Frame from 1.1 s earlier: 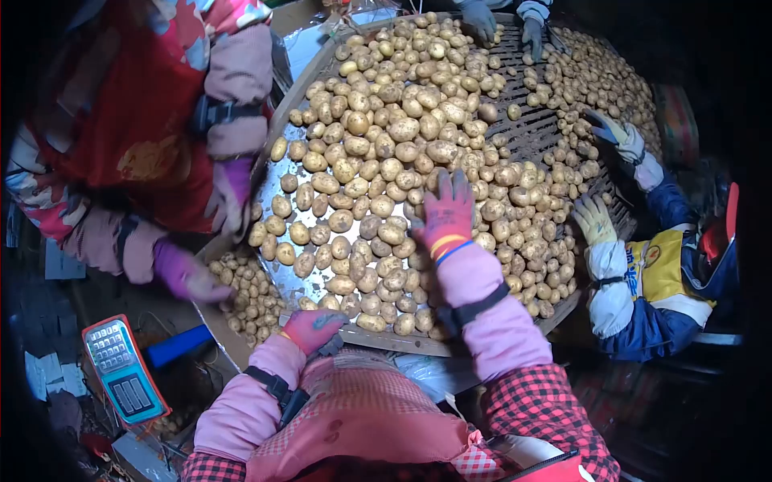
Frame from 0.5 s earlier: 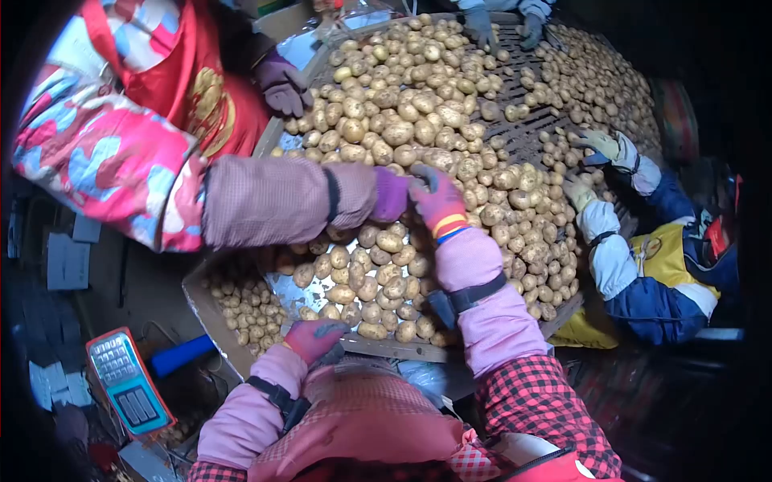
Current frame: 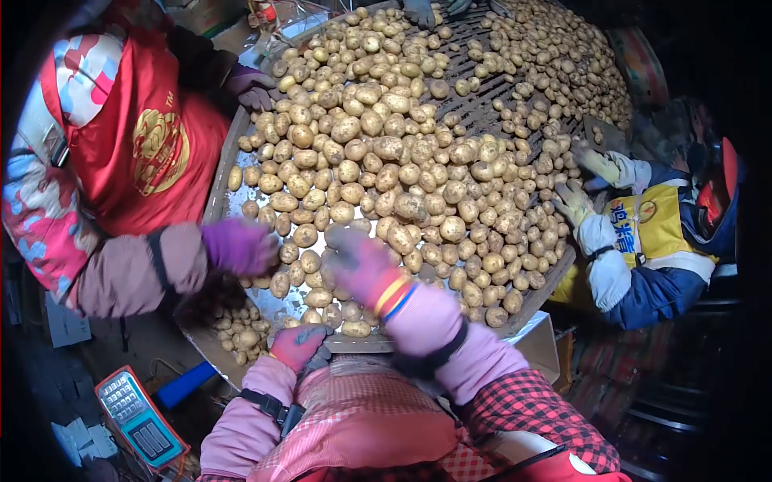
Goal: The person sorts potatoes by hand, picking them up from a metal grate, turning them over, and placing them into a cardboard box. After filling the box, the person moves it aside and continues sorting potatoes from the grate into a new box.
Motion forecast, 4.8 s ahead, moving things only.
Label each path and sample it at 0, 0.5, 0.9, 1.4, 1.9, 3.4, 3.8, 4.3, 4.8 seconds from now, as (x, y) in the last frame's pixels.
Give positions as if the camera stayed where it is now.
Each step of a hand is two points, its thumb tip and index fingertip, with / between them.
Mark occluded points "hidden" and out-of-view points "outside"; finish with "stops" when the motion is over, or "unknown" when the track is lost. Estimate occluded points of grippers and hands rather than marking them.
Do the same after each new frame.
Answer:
large brown-speckled potato: (410, 207) (410, 222) (400, 222) stops
right hand: (326, 261)/(331, 241) (423, 240)/(425, 215) (452, 292)/(456, 268) (448, 230)/(457, 206) (427, 315)/(424, 301) (494, 191)/(493, 174) (427, 176)/(416, 170) (469, 181)/(476, 168) (469, 178)/(473, 168)

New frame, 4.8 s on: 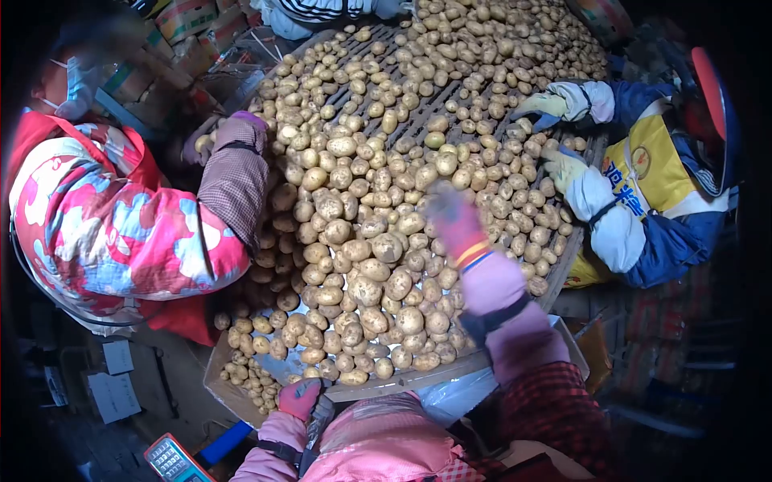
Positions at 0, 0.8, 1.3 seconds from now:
right hand: (425, 205)/(430, 190) (532, 118)/(512, 113) (394, 218)/(389, 210)

